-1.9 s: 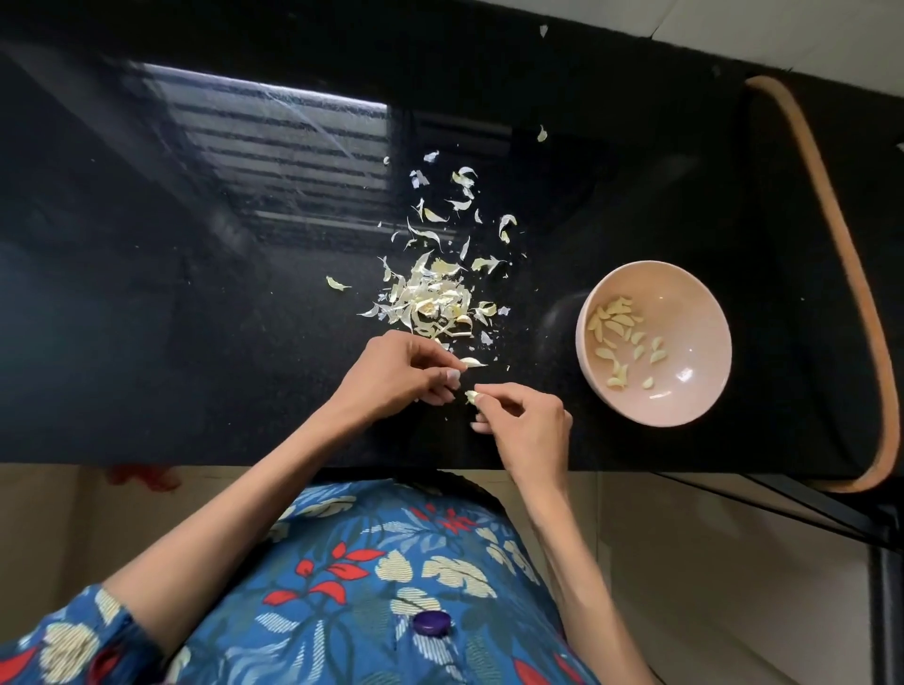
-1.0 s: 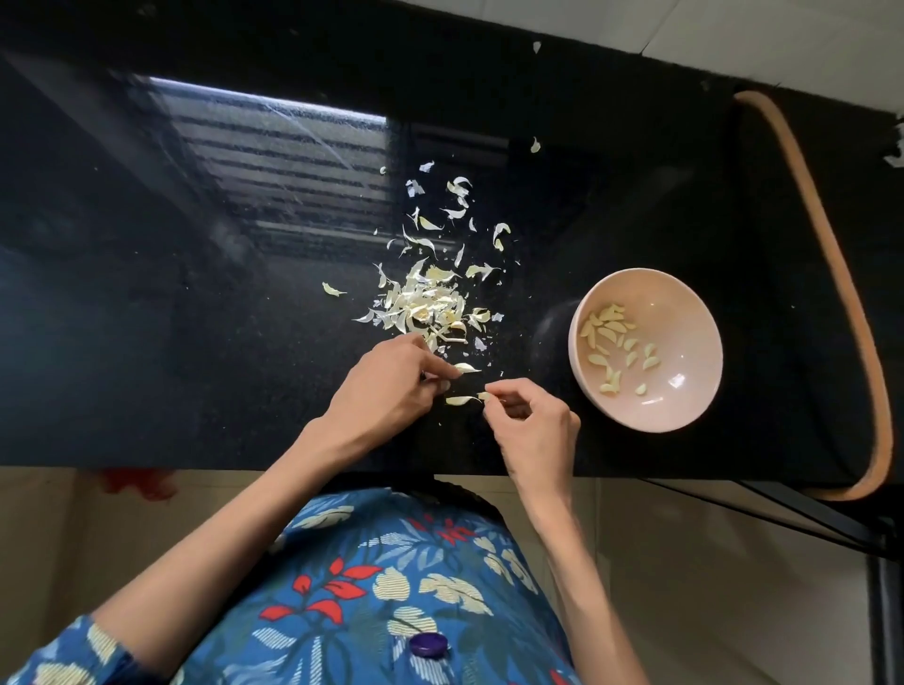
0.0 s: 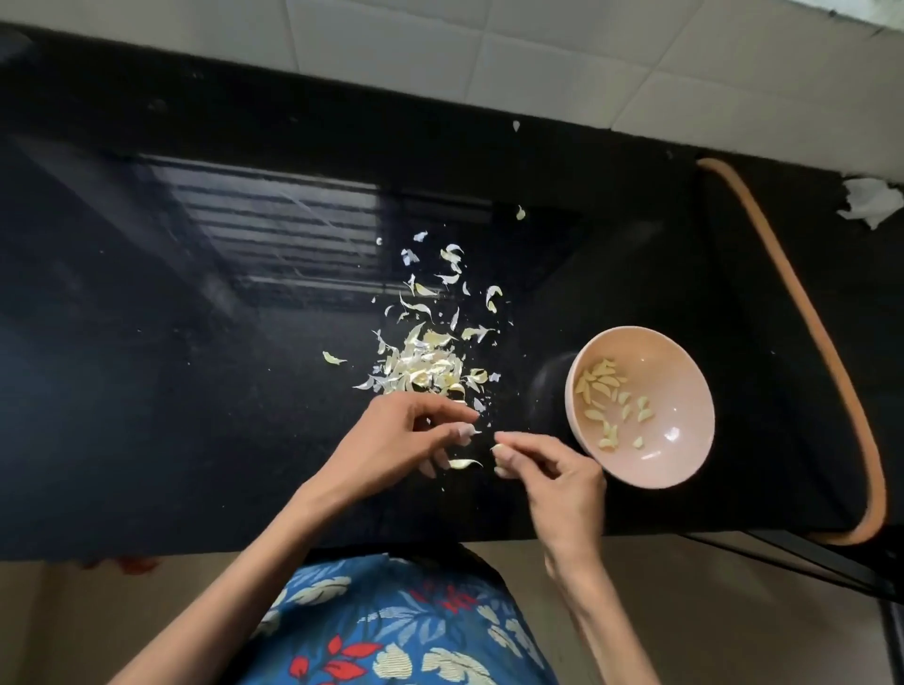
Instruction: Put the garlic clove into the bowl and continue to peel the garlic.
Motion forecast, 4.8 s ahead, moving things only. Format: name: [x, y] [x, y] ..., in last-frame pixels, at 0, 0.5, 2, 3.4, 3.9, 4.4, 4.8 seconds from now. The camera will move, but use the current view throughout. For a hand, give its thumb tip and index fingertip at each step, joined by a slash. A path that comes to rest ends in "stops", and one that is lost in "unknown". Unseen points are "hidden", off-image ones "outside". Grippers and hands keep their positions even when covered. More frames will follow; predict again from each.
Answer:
small garlic clove: [497, 448] [482, 363] [480, 356] [466, 364] [459, 358] [449, 352] [446, 358]
left hand: [468, 427]/[478, 417] [476, 364]/[472, 366] [462, 369]/[467, 375] [458, 362]/[464, 368] [454, 357]/[458, 363] [439, 354]/[444, 351] [436, 361]/[439, 360]
right hand: [498, 450]/[497, 434] [479, 369]/[490, 363] [484, 352]/[478, 360] [472, 367]/[467, 377] [457, 360]/[462, 365] [464, 362]/[455, 349] [457, 355]/[453, 364]

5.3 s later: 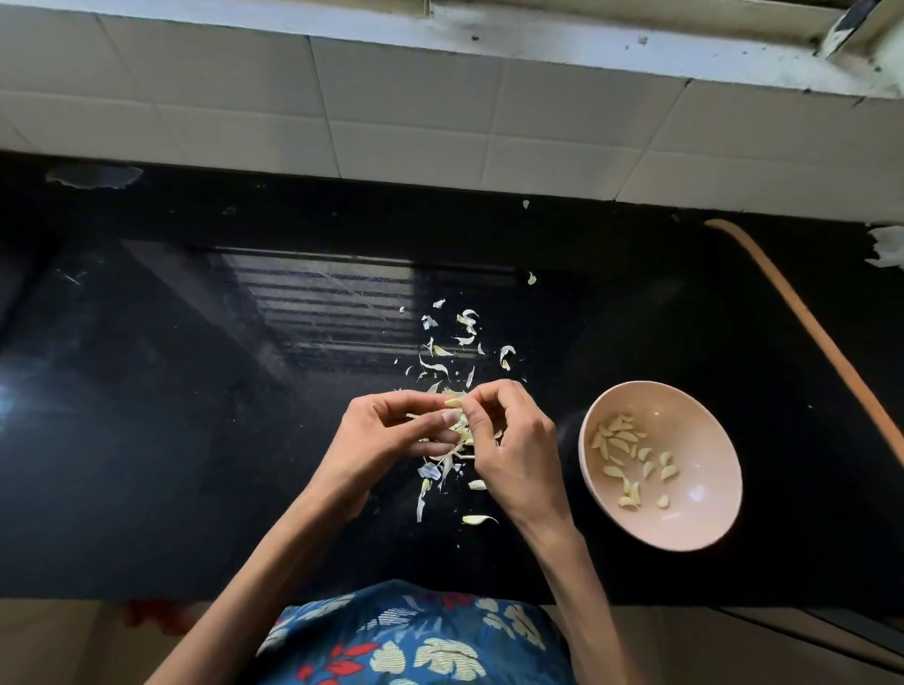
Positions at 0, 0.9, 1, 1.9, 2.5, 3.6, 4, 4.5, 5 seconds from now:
left hand: [453, 416]/[455, 407] [452, 409]/[448, 405] [454, 411]/[450, 404] [429, 396]/[432, 389] [435, 402]/[443, 407] [423, 389]/[434, 394] [438, 405]/[406, 422] [455, 413]/[452, 407] [457, 420]/[450, 411]
right hand: [468, 399]/[468, 408] [468, 406]/[467, 412] [469, 405]/[469, 413] [471, 405]/[456, 387] [454, 402]/[455, 400] [464, 405]/[459, 404] [463, 407]/[456, 406] [467, 398]/[462, 403] [463, 393]/[460, 412]

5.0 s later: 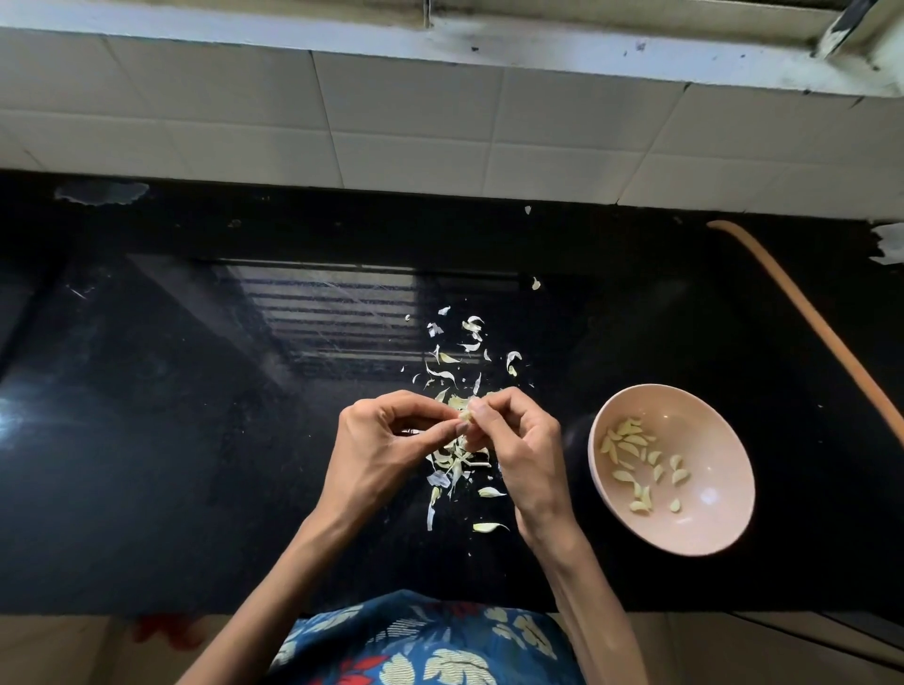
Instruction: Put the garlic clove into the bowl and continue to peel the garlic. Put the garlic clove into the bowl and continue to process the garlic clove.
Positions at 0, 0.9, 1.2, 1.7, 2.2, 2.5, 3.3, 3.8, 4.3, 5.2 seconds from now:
small garlic clove: [465, 412] [457, 406] [458, 411] [469, 410] [469, 408] [466, 417] [483, 412] [659, 457] hidden hidden
left hand: [467, 428]/[459, 418] [454, 400]/[448, 408] [455, 399]/[447, 410] [432, 389]/[442, 388] [458, 396]/[458, 402] [475, 431]/[464, 414] [436, 393]/[436, 395] [429, 400]/[439, 394] [441, 446]/[414, 434] [422, 442]/[440, 435]
right hand: [471, 400]/[469, 419] [460, 416]/[461, 401] [460, 416]/[463, 412] [479, 406]/[473, 408] [480, 405]/[476, 409] [466, 413]/[470, 417] [488, 414]/[494, 406] [663, 451]/[667, 443] [508, 419]/[539, 427] [499, 524]/[495, 513]

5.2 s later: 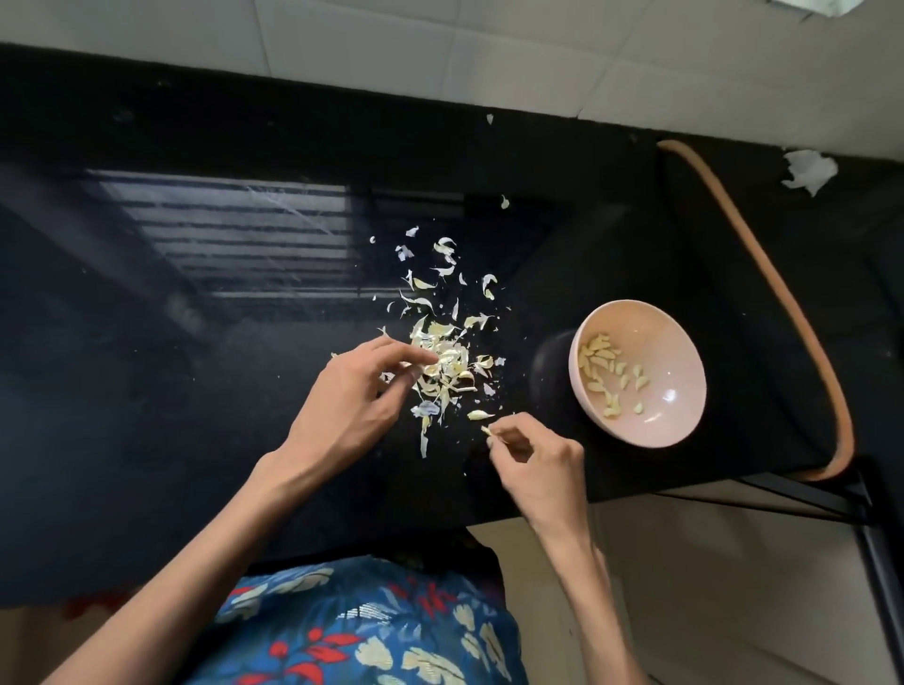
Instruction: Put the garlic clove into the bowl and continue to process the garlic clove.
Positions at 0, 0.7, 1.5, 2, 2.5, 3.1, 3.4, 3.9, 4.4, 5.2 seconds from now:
garlic clove with a thin curved tip: [489, 432] [483, 408] [476, 373] [485, 320] [498, 324] [502, 329] [496, 333] [500, 333] [497, 336] [504, 347]
left hand: [418, 370]/[437, 361] [438, 382]/[457, 376] [454, 368]/[466, 373] [468, 319]/[466, 329] [479, 332]/[486, 342] [483, 334]/[481, 347] [462, 333]/[466, 337] [455, 315]/[446, 347] [475, 341]/[467, 344] [468, 347]/[474, 353]
right hand: [494, 442]/[490, 433] [465, 486]/[459, 473] [485, 380]/[479, 359] [472, 339]/[489, 331] [488, 344]/[503, 332] [496, 330]/[502, 331] [498, 330]/[495, 329] [492, 335]/[490, 335] [489, 344]/[494, 334] [499, 345]/[499, 341]

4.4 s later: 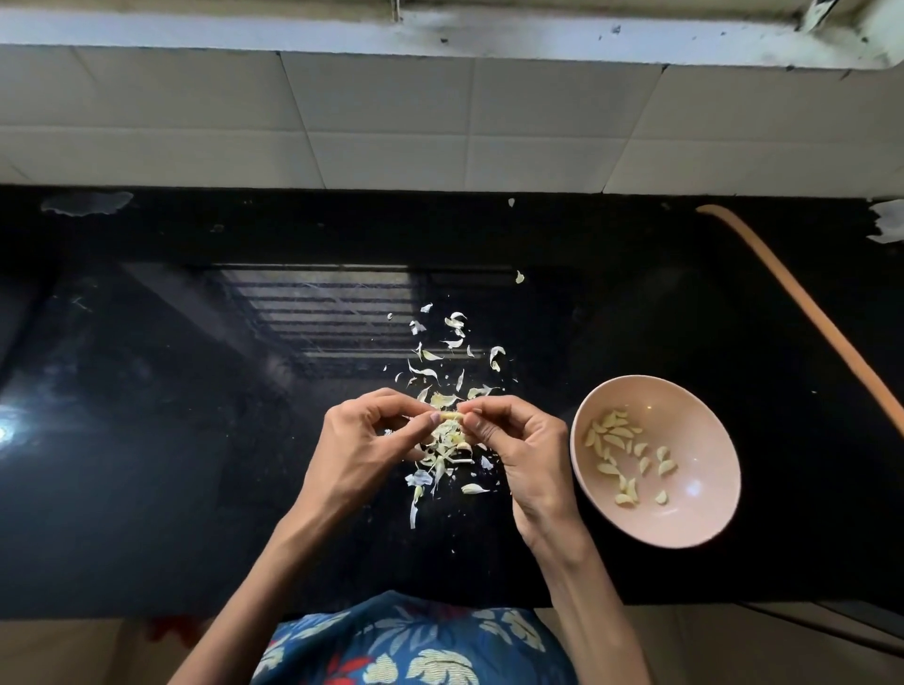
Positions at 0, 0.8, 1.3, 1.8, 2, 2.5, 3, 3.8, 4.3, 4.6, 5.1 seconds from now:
left hand: [439, 417]/[437, 419] [438, 422]/[443, 429] [443, 427]/[450, 414] [435, 436]/[435, 436] [445, 426]/[444, 434] [428, 427]/[429, 424] [454, 438]/[457, 423] [433, 410]/[435, 428] [423, 410]/[436, 412] [445, 431]/[420, 435] [439, 421]/[442, 425]
right hand: [460, 420]/[460, 411] [461, 423]/[459, 419] [464, 420]/[461, 411] [450, 435]/[461, 417] [455, 436]/[467, 417] [460, 429]/[466, 391] [455, 420]/[473, 389] [444, 426]/[448, 420] [456, 425]/[455, 412] [458, 423]/[459, 411] [456, 416]/[457, 415]

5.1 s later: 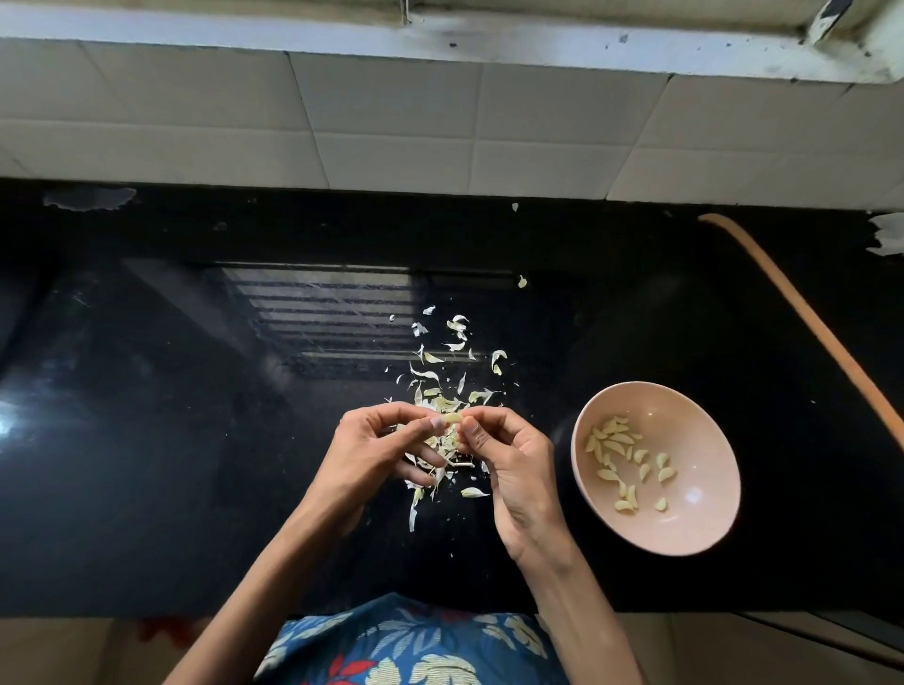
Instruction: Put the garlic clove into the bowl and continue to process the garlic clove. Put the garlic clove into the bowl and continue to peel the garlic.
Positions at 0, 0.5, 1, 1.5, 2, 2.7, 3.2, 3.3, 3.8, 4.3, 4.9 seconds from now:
garlic clove with a thin curved tip: [452, 418] [448, 423] [470, 403] [469, 409] [454, 417] [448, 417] [426, 407] [426, 406] [445, 408] [442, 408] [472, 423]
left hand: [442, 424]/[444, 428] [433, 423]/[436, 432] [432, 423]/[429, 430] [431, 408]/[411, 439] [443, 425]/[442, 425] [444, 416]/[443, 417] [423, 411]/[426, 407] [421, 411]/[427, 405] [432, 417]/[435, 403] [424, 412]/[438, 409] [457, 420]/[474, 407]
right hand: [458, 420]/[459, 418] [454, 424]/[455, 420] [463, 416]/[459, 406] [470, 407]/[461, 415] [459, 410]/[451, 423] [465, 409]/[466, 423] [500, 392]/[497, 391] [483, 402]/[479, 387] [470, 398]/[461, 390] [454, 419]/[460, 405] [475, 437]/[494, 402]

